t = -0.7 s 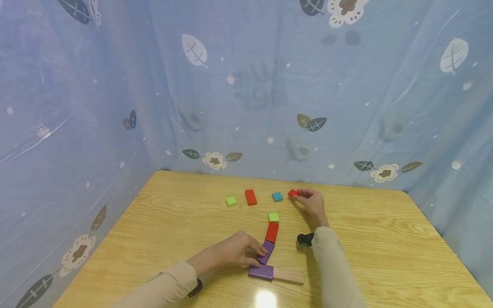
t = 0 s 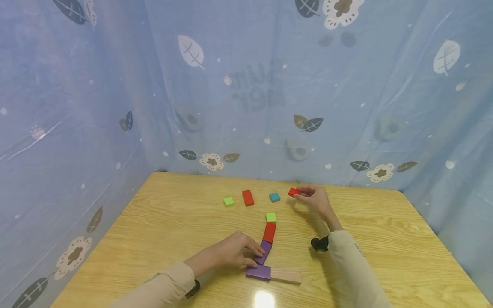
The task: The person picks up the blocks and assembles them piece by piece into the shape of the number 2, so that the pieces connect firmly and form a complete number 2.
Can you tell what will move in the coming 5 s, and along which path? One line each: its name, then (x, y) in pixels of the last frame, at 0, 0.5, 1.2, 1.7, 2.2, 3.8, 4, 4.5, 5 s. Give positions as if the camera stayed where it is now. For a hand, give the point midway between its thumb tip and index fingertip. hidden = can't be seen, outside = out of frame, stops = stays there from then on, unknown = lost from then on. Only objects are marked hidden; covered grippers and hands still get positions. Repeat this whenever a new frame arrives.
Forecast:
small red square block: (294, 192) (283, 196) (268, 206) stops
right hand: (297, 194) (286, 196) (272, 206) stops

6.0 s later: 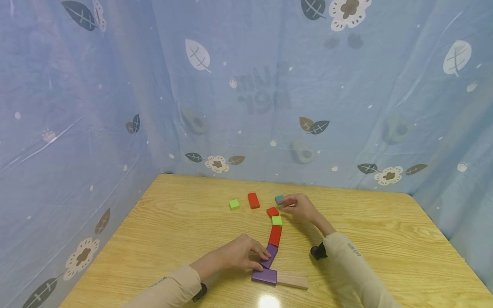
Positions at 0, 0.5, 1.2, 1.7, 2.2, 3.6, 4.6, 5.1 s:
teal square block: (279, 199) (279, 199) (280, 199) (279, 192) (273, 190) (262, 205) stops
right hand: (282, 206) (288, 195) (282, 199) (280, 193) (274, 191) (263, 208) stops

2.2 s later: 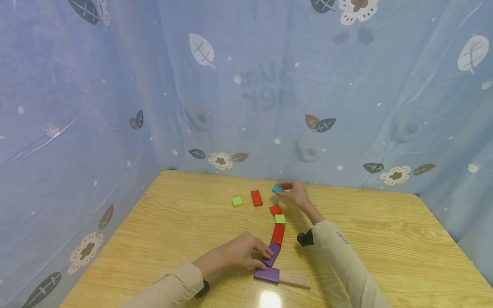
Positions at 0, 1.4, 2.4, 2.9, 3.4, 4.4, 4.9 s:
teal square block: (277, 189) (265, 204) (266, 205) (266, 206) (268, 202) stops
right hand: (278, 190) (266, 206) (269, 209) (268, 209) (271, 205) (274, 193) (292, 191)

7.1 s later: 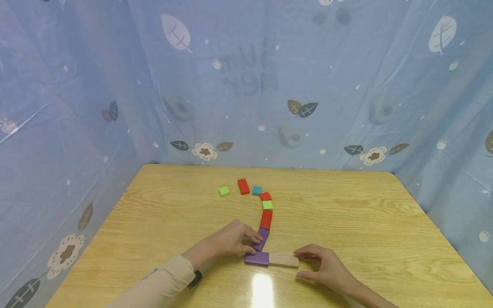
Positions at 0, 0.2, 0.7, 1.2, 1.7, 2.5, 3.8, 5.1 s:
left hand: (260, 250) (260, 250) (263, 241) (243, 188) (247, 189) (242, 184) (236, 197) (239, 195)

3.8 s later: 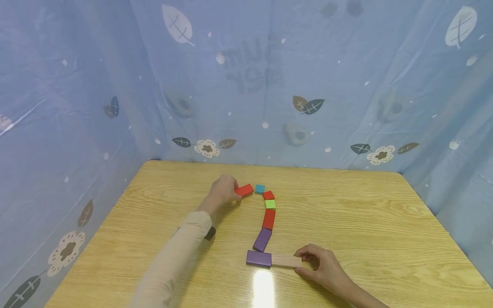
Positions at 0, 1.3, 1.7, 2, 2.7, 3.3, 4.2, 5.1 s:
lime green square block: hidden hidden (228, 188) (227, 188) (218, 192) (229, 204) (235, 197) (234, 197)
left hand: (239, 195) (241, 194) (230, 189) (228, 188) (218, 194) (226, 209) (233, 201) (235, 199)

